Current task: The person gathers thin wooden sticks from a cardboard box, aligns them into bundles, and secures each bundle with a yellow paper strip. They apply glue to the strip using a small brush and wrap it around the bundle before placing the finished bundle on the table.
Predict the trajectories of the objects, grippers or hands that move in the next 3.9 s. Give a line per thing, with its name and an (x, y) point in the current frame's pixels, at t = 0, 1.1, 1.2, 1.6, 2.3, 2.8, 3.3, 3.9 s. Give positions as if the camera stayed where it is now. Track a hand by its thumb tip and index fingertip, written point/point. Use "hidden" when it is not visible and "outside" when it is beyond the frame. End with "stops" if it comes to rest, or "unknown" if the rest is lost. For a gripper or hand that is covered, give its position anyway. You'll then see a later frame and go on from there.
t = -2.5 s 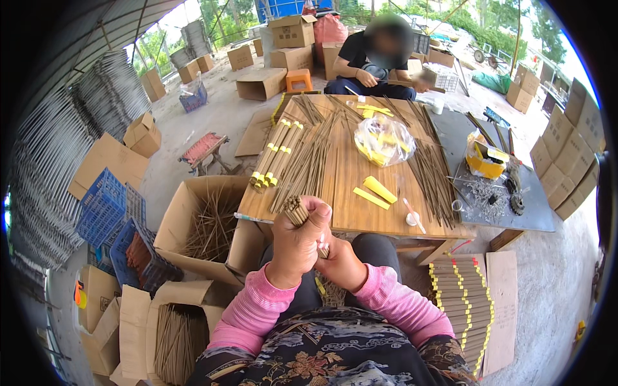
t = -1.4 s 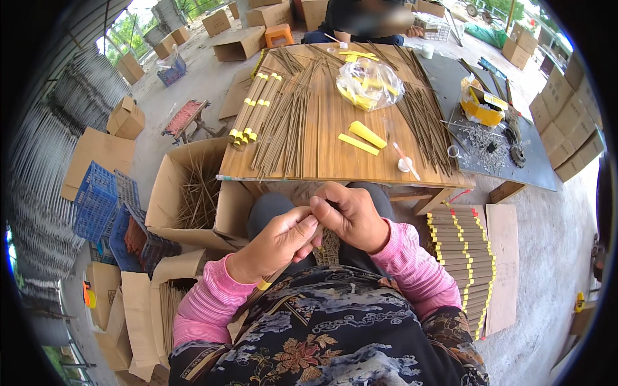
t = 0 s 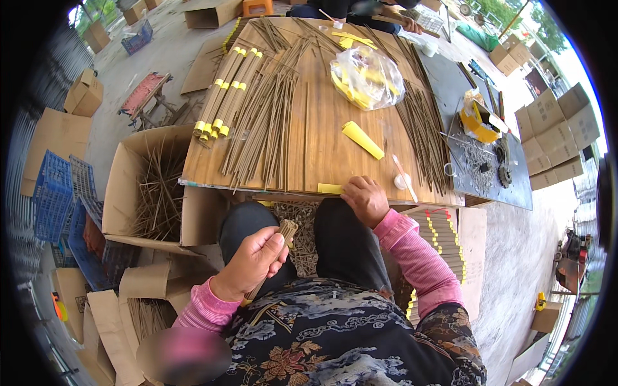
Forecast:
bundle of thin wooden sticks: hidden (267, 279) (267, 281) (273, 274) (276, 280) (284, 280) (284, 275) (301, 262)
yellow paper strip: (331, 189) (316, 247) (296, 254) (303, 251) (297, 249) (300, 254) (309, 251) (290, 244)
yellow paper strip: (331, 189) (347, 180) stops
right hand: (346, 198)/(346, 191) (313, 246)/(309, 246) (310, 248)/(309, 247) (301, 255)/(305, 252) (301, 257)/(306, 264) (303, 264)/(313, 273) (304, 259)/(322, 249) (310, 270)/(307, 263)

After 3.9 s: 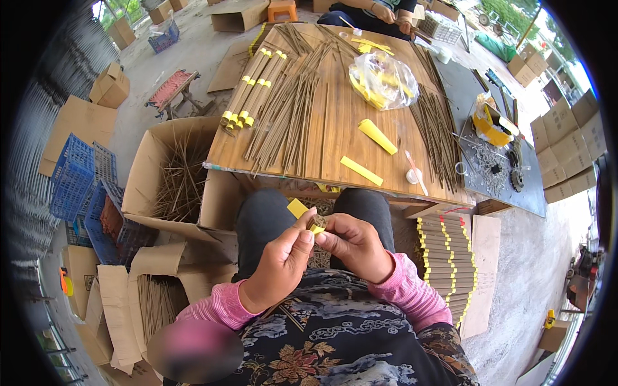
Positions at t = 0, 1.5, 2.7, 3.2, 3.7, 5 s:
bundle of thin wooden sticks: (311, 232) (324, 274) (325, 248) (323, 234) (330, 253) (315, 282)
yellow paper strip: (302, 213) (321, 246) (332, 245) (306, 212) (315, 242) (334, 264)
left hand: (309, 235)/(316, 214) (332, 256)/(338, 267) (328, 242)/(332, 237) (323, 235)/(317, 234) (333, 245)/(334, 250) (331, 252)/(343, 258)
right hand: (319, 238)/(317, 235) (344, 277)/(333, 255) (338, 258)/(349, 252) (331, 244)/(334, 236) (342, 259)/(335, 247) (348, 264)/(341, 258)

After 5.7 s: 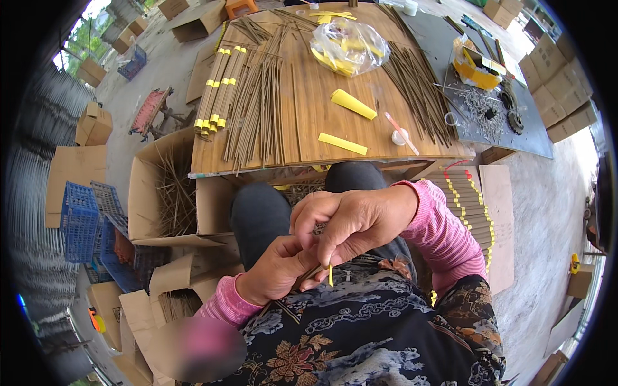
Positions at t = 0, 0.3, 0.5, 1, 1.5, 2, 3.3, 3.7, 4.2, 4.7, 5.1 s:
bundle of thin wooden sticks: (304, 278) (295, 234) (295, 227) (296, 257) (301, 272) (324, 264) (338, 189) (336, 191) (332, 190) (316, 211) (307, 217)
yellow paper strip: (330, 273) (310, 240) (307, 228) (302, 247) (318, 253) (338, 241) (342, 148) (340, 149) (317, 136) (296, 143) (275, 159)
flat glue applicator stick: (402, 133) (402, 133) (402, 133) (402, 133) (402, 133) (402, 133) (416, 138) (413, 136) (422, 141) (346, 141) (313, 154)
left hand: (316, 246)/(331, 258) (294, 231)/(309, 226) (289, 231)/(293, 214) (288, 249)/(304, 228) (304, 249)/(322, 224) (332, 252)/(348, 234) (331, 142)/(340, 138) (328, 141)/(338, 138) (299, 129)/(321, 127) (270, 137)/(307, 130) (265, 145)/(301, 135)
right hand: (335, 265)/(329, 269) (343, 243)/(323, 198) (300, 253)/(312, 221) (315, 255)/(324, 240) (330, 267)/(318, 233) (342, 260)/(342, 222) (431, 147)/(429, 148) (426, 143)/(425, 142) (439, 149)/(435, 150) (393, 143)/(386, 145) (360, 155)/(352, 156)

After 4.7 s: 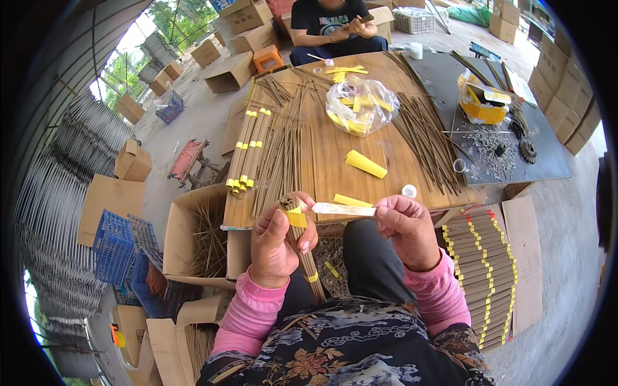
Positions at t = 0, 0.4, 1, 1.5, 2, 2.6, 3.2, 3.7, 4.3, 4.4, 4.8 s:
bundle of thin wooden sticks: (310, 270) (302, 274) (298, 275) (298, 276) (298, 276) (310, 264) (342, 239) (316, 292) (310, 286) stops
yellow paper strip: (295, 218) (279, 230) (278, 227) (272, 227) (272, 228) (323, 220) (348, 236) (330, 265) (318, 248) stops
flat glue applicator stick: (345, 209) (314, 223) (309, 235) (305, 239) (308, 235) (409, 190) stops
left hand: (275, 214)/(305, 207) (272, 221)/(300, 212) (266, 224)/(294, 211) (257, 220)/(287, 212) (257, 219)/(289, 216) (318, 216)/(323, 203) (342, 237)/(337, 218) (318, 262)/(345, 250) (300, 234)/(341, 228) (300, 232)/(338, 223) (298, 236)/(336, 223)
right hand: (385, 209)/(379, 211) (351, 223)/(345, 224) (345, 231)/(339, 231) (342, 232)/(336, 234) (346, 232)/(340, 234) (417, 203)/(421, 197) (340, 258)/(342, 213) (335, 280)/(322, 243) (334, 257)/(317, 227) (332, 257)/(316, 225) (334, 246)/(315, 218)

